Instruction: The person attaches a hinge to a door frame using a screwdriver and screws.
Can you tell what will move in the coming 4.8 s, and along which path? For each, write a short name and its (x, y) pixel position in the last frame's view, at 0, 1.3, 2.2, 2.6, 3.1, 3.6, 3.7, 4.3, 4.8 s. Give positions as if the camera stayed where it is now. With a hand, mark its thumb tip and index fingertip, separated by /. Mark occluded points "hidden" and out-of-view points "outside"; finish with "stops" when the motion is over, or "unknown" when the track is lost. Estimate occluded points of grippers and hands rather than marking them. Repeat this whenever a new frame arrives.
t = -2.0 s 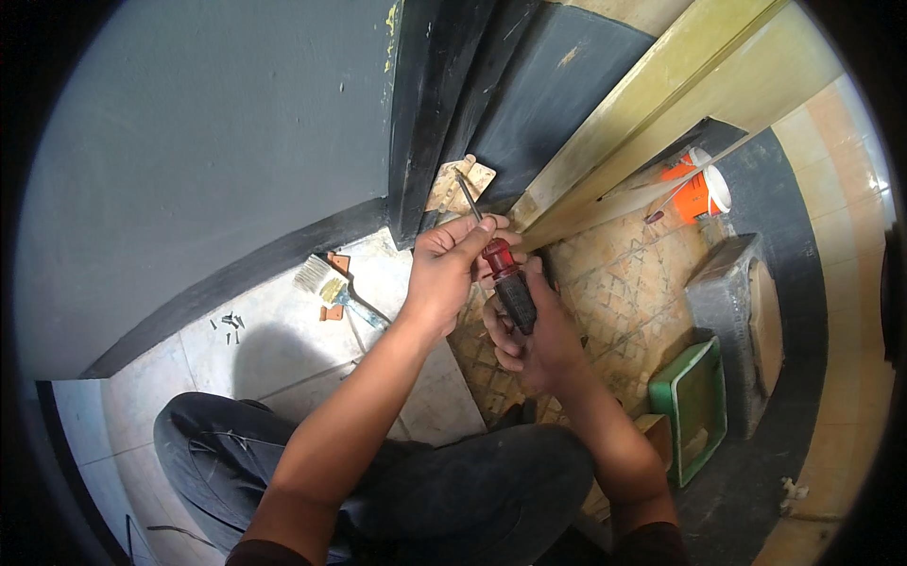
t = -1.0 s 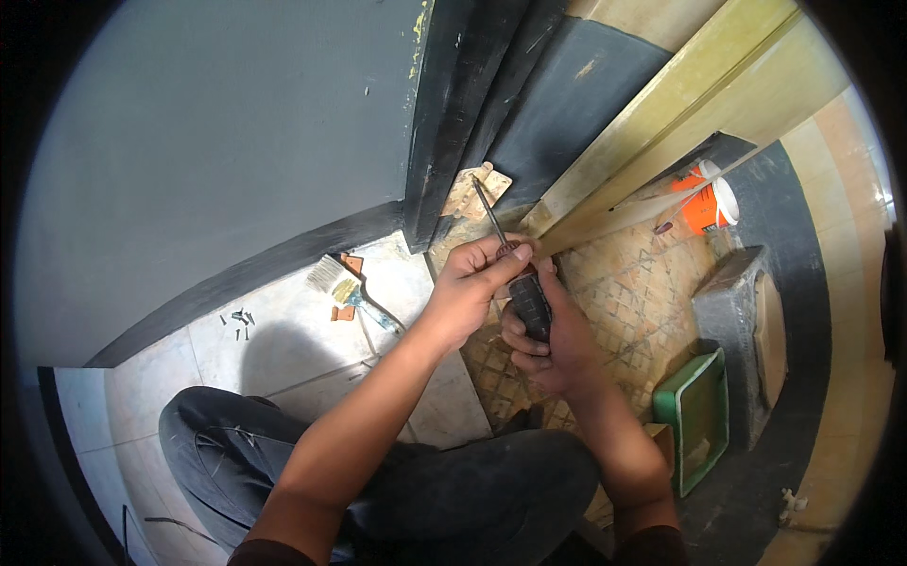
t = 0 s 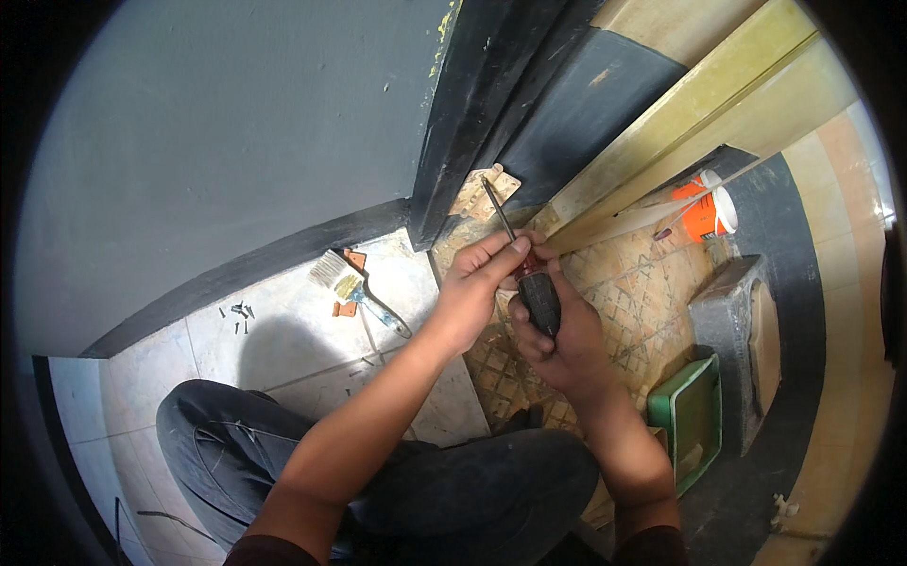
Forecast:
red and black screwdriver: (527, 265) (511, 259) (539, 246) (547, 256) (524, 255) (523, 260) (525, 262) (522, 264) (516, 273)
left hand: (522, 238)/(541, 246) (534, 250)/(525, 265) (523, 238)/(541, 252) (541, 247)/(545, 241) (543, 241)/(550, 260) (507, 222)/(533, 237) (511, 237)/(532, 246) (518, 241)/(534, 243) (528, 241)/(512, 263)
right hand: (550, 284)/(532, 285) (522, 304)/(537, 273) (577, 273)/(557, 273) (550, 280)/(570, 257) (537, 272)/(531, 284) (517, 292)/(531, 277) (526, 286)/(520, 284) (548, 268)/(510, 299) (523, 289)/(534, 269)

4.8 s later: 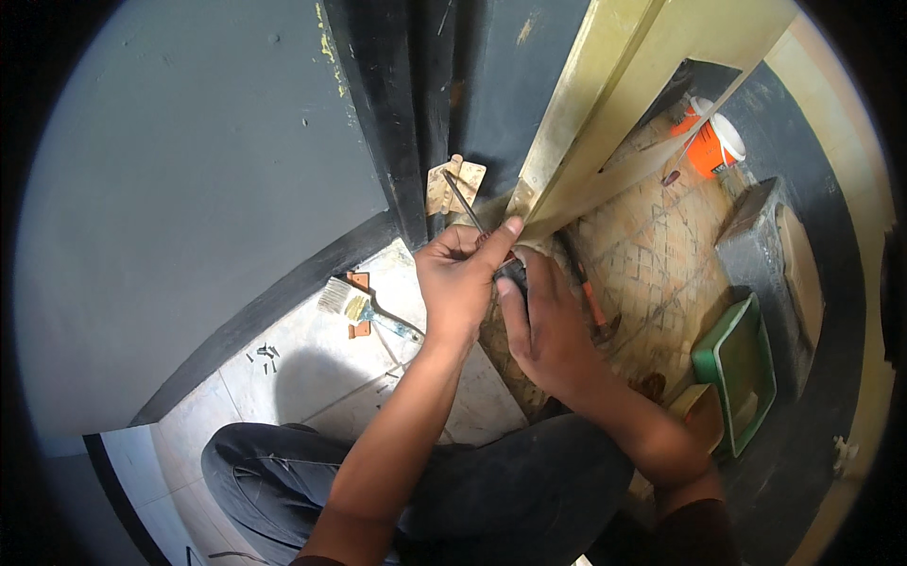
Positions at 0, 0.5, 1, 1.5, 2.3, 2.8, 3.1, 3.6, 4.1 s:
red and black screwdriver: (502, 260) (502, 262) (513, 240) (526, 246) (496, 246) (504, 235) (500, 232) (494, 238) (501, 232)
left hand: (508, 224)/(498, 251) (451, 240)/(433, 228) (472, 256)/(429, 210) (486, 235)/(446, 195) (454, 227)/(442, 200) (466, 228)/(441, 199) (452, 214)/(443, 201) (432, 210)/(445, 196) (453, 233)/(446, 199)
right hand: (509, 276)/(518, 252) (521, 284)/(517, 286) (493, 267)/(501, 251) (516, 271)/(525, 253) (493, 276)/(503, 255) (503, 262)/(519, 224) (518, 229)/(501, 243) (491, 249)/(500, 245) (505, 239)/(510, 245)

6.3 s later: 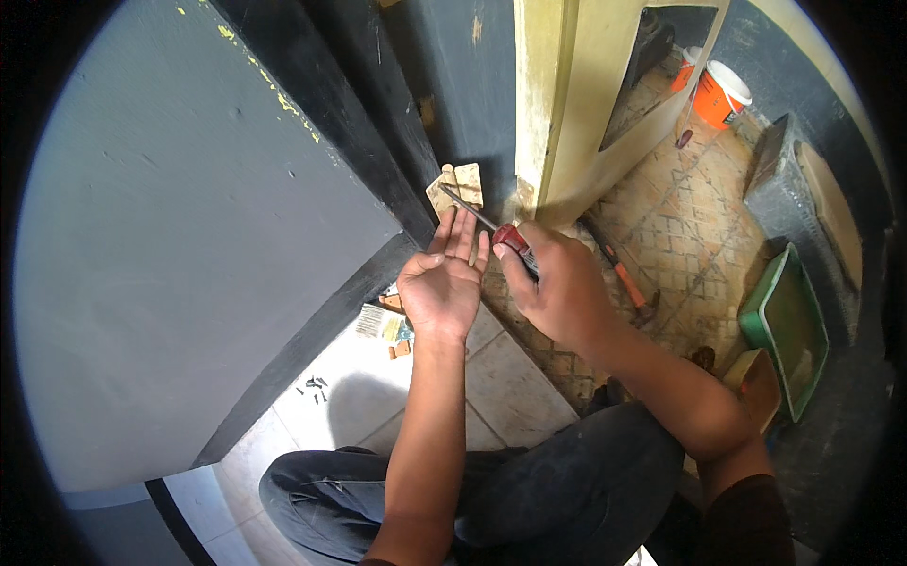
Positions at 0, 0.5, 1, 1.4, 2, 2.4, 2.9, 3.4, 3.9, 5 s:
red and black screwdriver: (507, 238) (506, 239) (518, 250) (565, 262) (549, 325) (534, 327) (489, 342) (432, 363) (424, 365) (511, 300)
small metal screw: hidden hidden hidden hidden hidden hidden (388, 304) (344, 293) (343, 290) (458, 230)
left hand: (437, 257)/(455, 213) (429, 258)/(455, 211) (432, 257)/(455, 212) (453, 292)/(461, 258) (356, 364)/(353, 352) (425, 378)/(433, 361) (388, 313)/(398, 311) (343, 303)/(355, 290) (345, 304)/(359, 291) (461, 240)/(469, 237)
right hand: (503, 255)/(516, 252) (497, 253)/(516, 252) (518, 258)/(511, 269) (564, 290)/(571, 286) (541, 351)/(569, 324) (525, 354)/(551, 325) (481, 370)/(497, 343) (429, 387)/(447, 370) (417, 389)/(443, 377) (504, 318)/(517, 314)

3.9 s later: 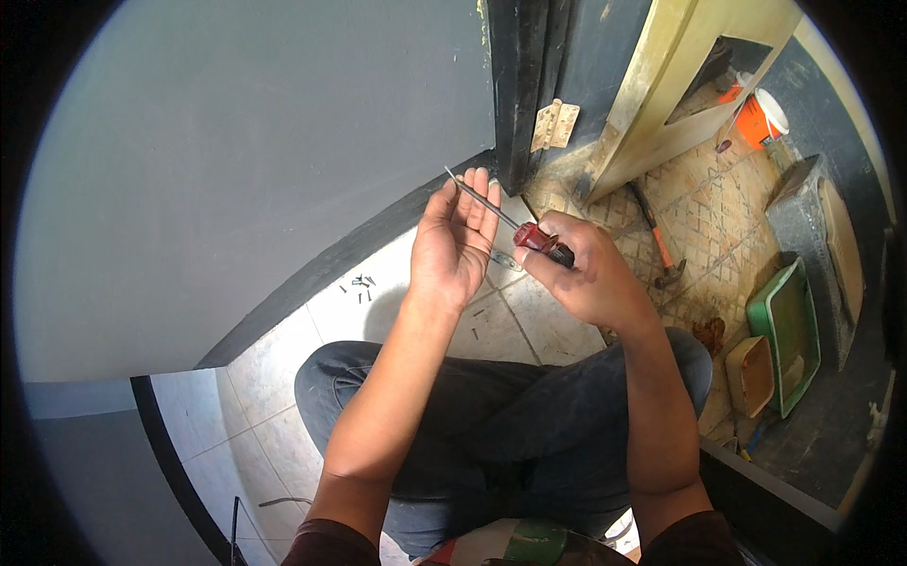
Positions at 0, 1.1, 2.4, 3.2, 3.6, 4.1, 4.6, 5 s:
red and black screwdriver: (529, 236) (579, 222) (574, 210) (577, 207) (575, 207) (576, 201) (571, 215) (569, 206)
small metal screw: (449, 173) (537, 160) (536, 153) (534, 154) (534, 153) (534, 154) (541, 160) (542, 153)
left hand: (450, 183)/(462, 178) (538, 168)/(544, 168) (536, 158)/(541, 158) (534, 159)/(540, 160) (533, 155)/(538, 159) (531, 158)/(542, 159) (540, 167)/(552, 168) (549, 166)/(557, 173)
right hand: (521, 255)/(539, 253) (573, 233)/(579, 237) (564, 215)/(577, 213) (569, 214)/(582, 207) (567, 213)/(578, 206) (567, 207)/(574, 209) (571, 199)/(561, 211) (568, 215)/(576, 209)

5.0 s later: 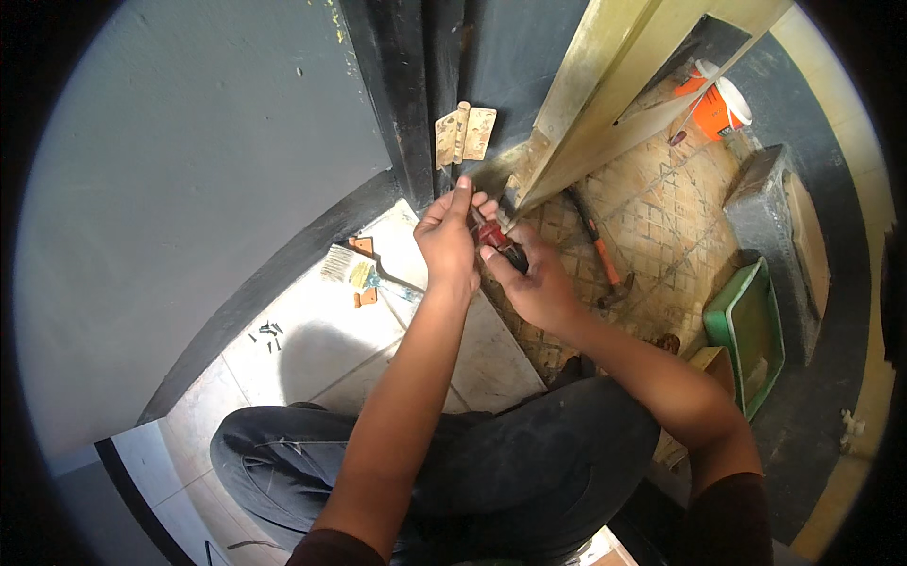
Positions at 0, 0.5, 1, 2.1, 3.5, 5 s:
red and black screwdriver: (490, 233) (497, 229) (500, 241) (500, 244) (491, 230) (478, 251)
left hand: (465, 185)/(477, 190) (485, 192)/(494, 201) (514, 219)/(502, 225) (505, 221)/(514, 233) (476, 203)/(505, 222) (489, 218)/(475, 238)
right hand: (487, 248)/(499, 238) (495, 246)/(514, 235) (491, 263)/(514, 252) (508, 246)/(509, 248) (500, 239)/(504, 255) (485, 282)/(500, 248)

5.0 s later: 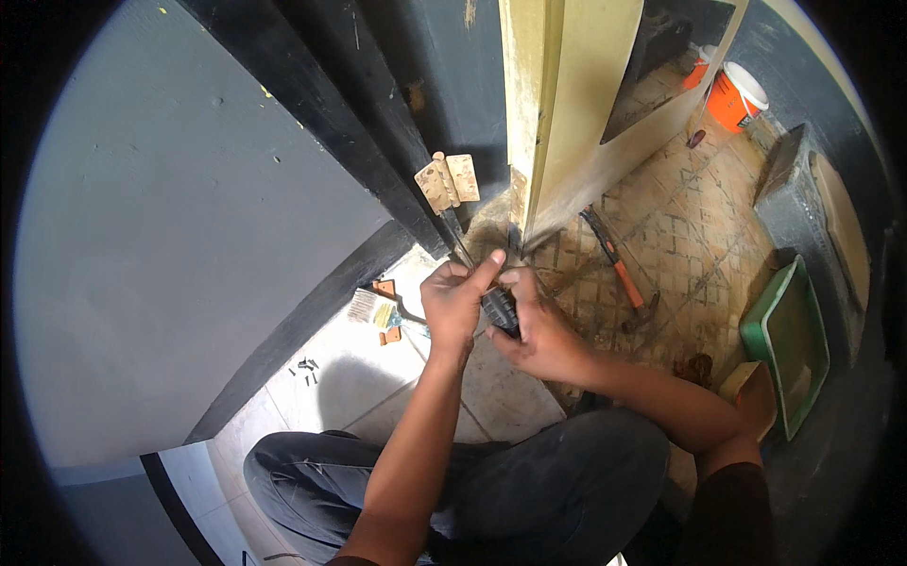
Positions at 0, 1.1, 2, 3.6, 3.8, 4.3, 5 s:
red and black screwdriver: (485, 287) (491, 278) (495, 267) (492, 274) (491, 266) (491, 264) (500, 264)
left hand: (492, 254)/(483, 275) (503, 258)/(498, 272) (488, 262)/(517, 268) (487, 248)/(503, 259) (510, 256)/(505, 267) (475, 259)/(496, 258) (487, 248)/(498, 259)
right hand: (490, 318)/(507, 283) (502, 303)/(505, 285) (530, 257)/(495, 302) (509, 285)/(500, 290) (514, 284)/(504, 301) (511, 270)/(505, 288) (517, 254)/(499, 286)

